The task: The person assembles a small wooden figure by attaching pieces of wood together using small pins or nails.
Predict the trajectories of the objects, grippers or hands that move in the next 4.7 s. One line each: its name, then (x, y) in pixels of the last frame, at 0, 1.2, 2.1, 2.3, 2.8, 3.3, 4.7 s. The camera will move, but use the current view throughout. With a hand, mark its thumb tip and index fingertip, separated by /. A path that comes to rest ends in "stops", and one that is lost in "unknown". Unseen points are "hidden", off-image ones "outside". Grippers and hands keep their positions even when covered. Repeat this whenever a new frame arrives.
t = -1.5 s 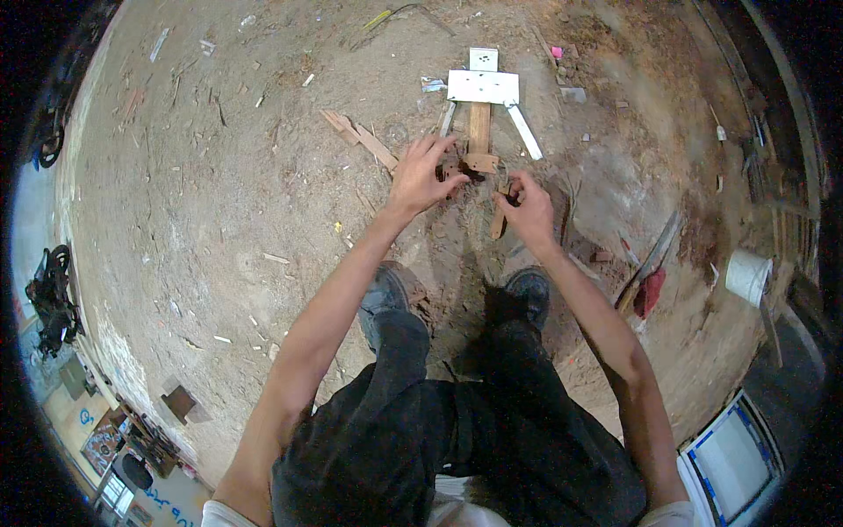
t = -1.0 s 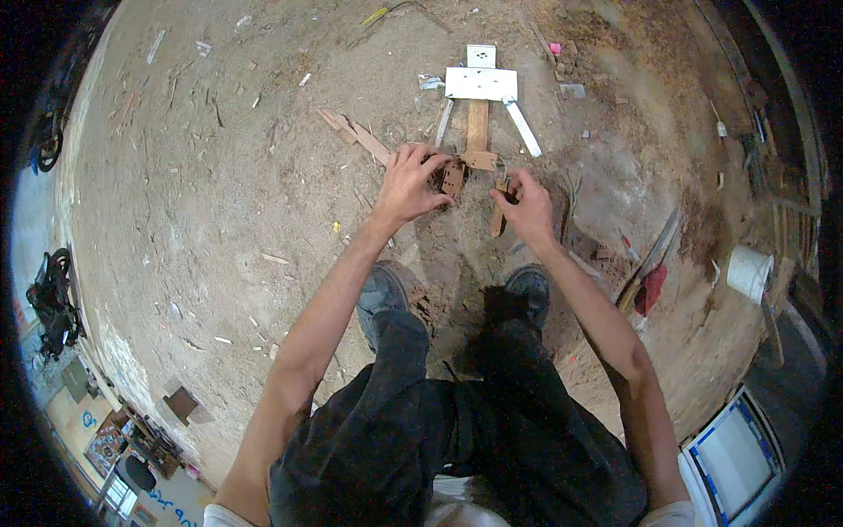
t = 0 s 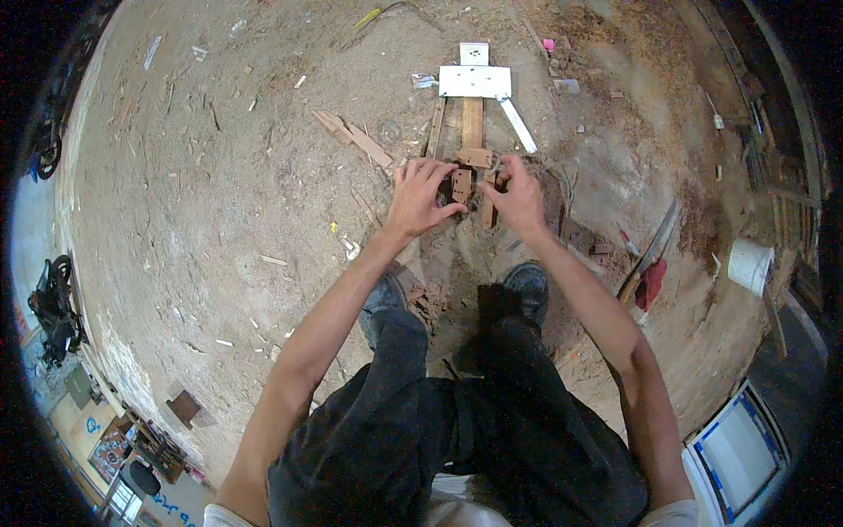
left hand: (464, 211)/(453, 165) (455, 194)/(450, 166) (456, 196)/(466, 156) (459, 194)/(465, 156) (456, 194)/(464, 157) (455, 195)/(464, 157) (465, 188)/(474, 162)
right hand: (480, 186)/(501, 163) (489, 189)/(502, 167) (483, 229)/(481, 207) (482, 229)/(480, 208) (482, 230)/(480, 209) (483, 230)/(481, 209) (489, 169)/(498, 160)

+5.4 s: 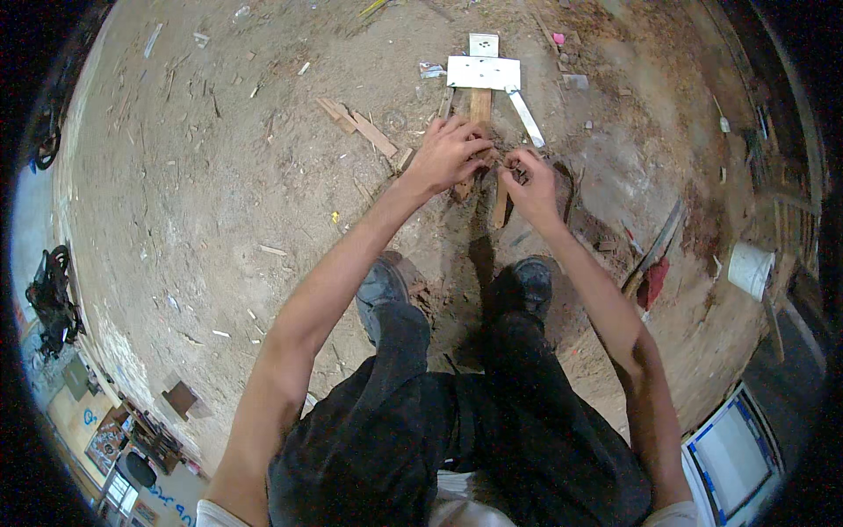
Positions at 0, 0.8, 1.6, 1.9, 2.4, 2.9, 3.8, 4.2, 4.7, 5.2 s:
short pointed wooden block with holes: (462, 188) (462, 188) (462, 188) (462, 188) (462, 188) (462, 188) (455, 186) (455, 169) stops
narrow wooden strip: (501, 202) (511, 203) (515, 203) (515, 203) (515, 203) (515, 203) (515, 203) (512, 202) (521, 196) (518, 189)
left hand: (481, 166)/(491, 145) (471, 163)/(476, 141) (473, 151)/(472, 129) (472, 157)/(471, 134) (470, 155)/(471, 134) (471, 158)/(472, 134) (455, 206)/(450, 155) (457, 192)/(447, 142) (451, 191)/(448, 144) (449, 185)/(446, 143)
right hand: (503, 170)/(507, 161) (525, 175)/(531, 173) (546, 176)/(564, 157) (547, 174)/(573, 150) (545, 175)/(562, 155) (547, 178)/(561, 157) (491, 161)/(492, 134) (505, 213)/(518, 172) (508, 215)/(540, 166) (515, 202)/(526, 161)

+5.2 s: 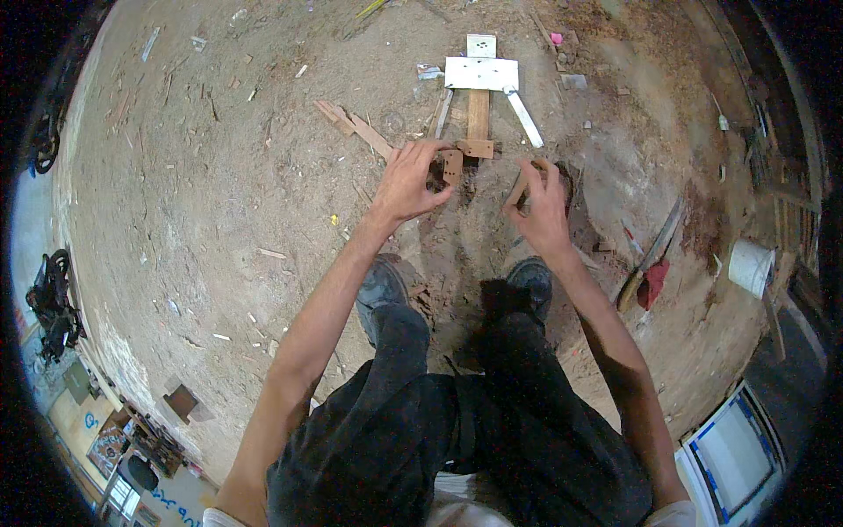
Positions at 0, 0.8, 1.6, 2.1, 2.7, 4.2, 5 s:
short pointed wooden block with holes: (452, 167) (459, 181) (465, 176) (457, 179) (462, 188) stops
narrow wooden strip: (518, 190) (554, 183) (547, 177) (547, 219) (531, 186) (484, 148) (481, 147)
left hand: (448, 186)/(444, 144) (453, 200)/(453, 160) (461, 196)/(458, 158) (455, 199)/(450, 161) (458, 198)/(458, 161) (456, 154)/(460, 139) (454, 175)/(447, 147)
right hand: (515, 203)/(526, 161) (556, 171)/(560, 159) (551, 182)/(550, 170) (558, 203)/(555, 194) (562, 182)/(559, 174) (518, 160)/(515, 142) (522, 172)/(524, 153)

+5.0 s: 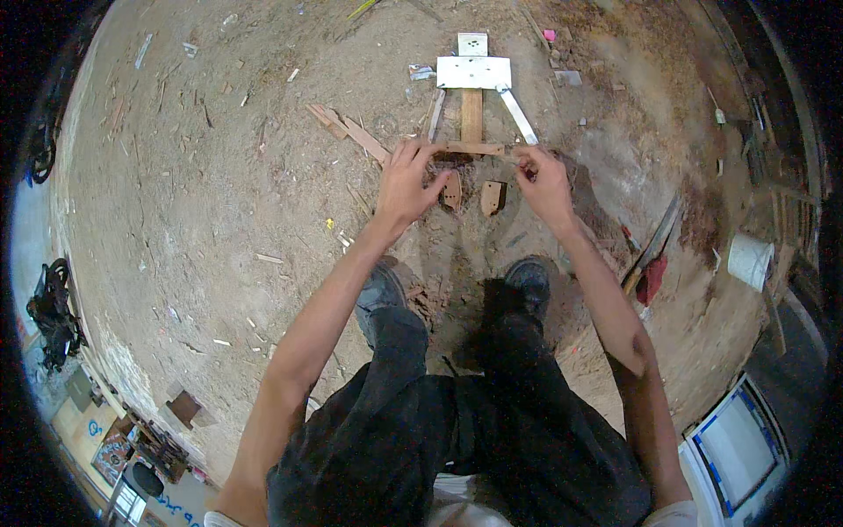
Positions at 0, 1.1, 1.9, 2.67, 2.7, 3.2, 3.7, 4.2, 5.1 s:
short pointed wooden block with holes: (452, 192) (450, 179) stops
short pointed wooden block with holes: (490, 198) (494, 178) stops
left hand: (448, 176)/(440, 148) (452, 200)/(438, 161) (447, 195)/(434, 155) (448, 193)/(436, 150) (449, 192)/(438, 150) (455, 153)/(452, 132) (447, 155)/(446, 141) (445, 151)/(445, 139) (444, 151)/(442, 134)
right hand: (516, 171)/(518, 152) (495, 197)/(507, 161) (500, 197)/(517, 168) (510, 190)/(524, 174) (510, 189)/(524, 174) (512, 159)/(516, 139) (499, 156)/(500, 144) (499, 154)/(502, 141) (496, 157)/(504, 138)

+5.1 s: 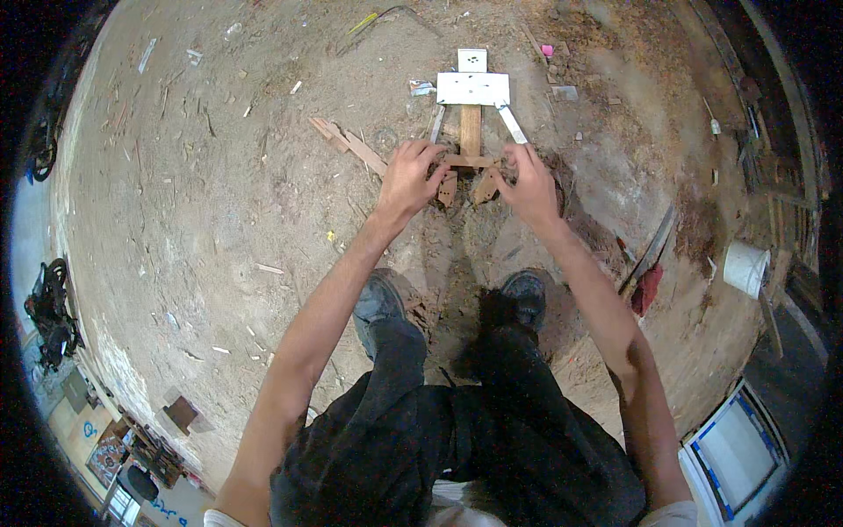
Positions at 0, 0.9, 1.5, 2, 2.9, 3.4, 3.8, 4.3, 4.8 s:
small metal nail: hidden hidden hidden hidden hidden (269, 171) (281, 187) (294, 176) (335, 194)
left hand: (445, 166)/(443, 149) (455, 196)/(464, 174) (417, 309)/(431, 295) (416, 303)/(428, 292) (281, 178)/(277, 174) (275, 173)/(270, 170) (283, 187)/(279, 179) (292, 183)/(292, 168) (331, 194)/(326, 181)
right hand: (495, 171)/(504, 153) (488, 214)/(486, 190) (486, 279)/(488, 266) (487, 299)/(488, 287) (485, 294)/(488, 289) (485, 294)/(489, 287) (484, 296)/(488, 287) (485, 291)/(489, 287) (484, 289)/(486, 283)

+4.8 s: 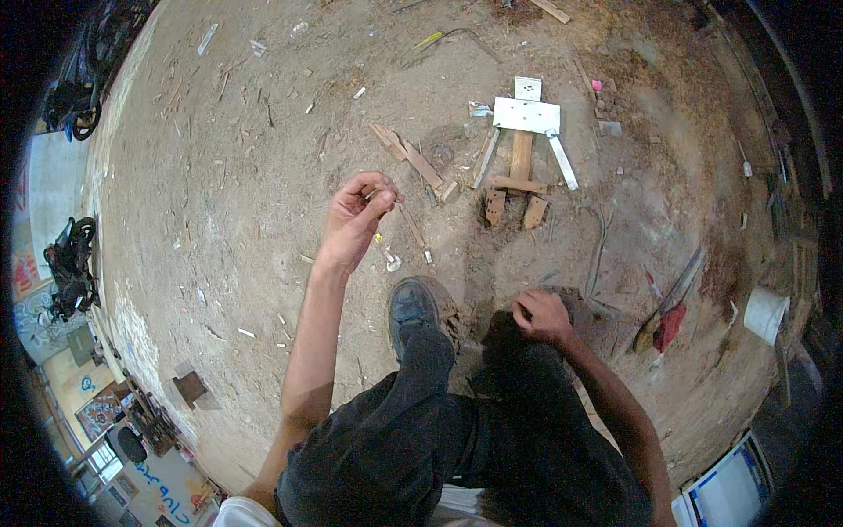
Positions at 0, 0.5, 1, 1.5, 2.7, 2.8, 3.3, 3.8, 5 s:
small metal nail: (394, 198) (458, 217) (497, 270) (513, 271) (494, 282) (480, 277) hidden hidden hidden
left hand: (389, 197)/(387, 184) (453, 219)/(454, 199) (489, 262)/(491, 259) (511, 280)/(510, 268) (488, 281)/(494, 277) (473, 275)/(480, 270) (360, 228)/(366, 221) (276, 147)/(279, 140) (631, 239)/(653, 239)
right hand: (516, 308)/(519, 302) (502, 273)/(505, 257) (507, 281)/(512, 267) (517, 268)/(519, 262) (565, 355)/(563, 350) (579, 381)/(579, 375) (485, 442)/(502, 437) (507, 435)/(509, 435) (490, 410)/(488, 407)

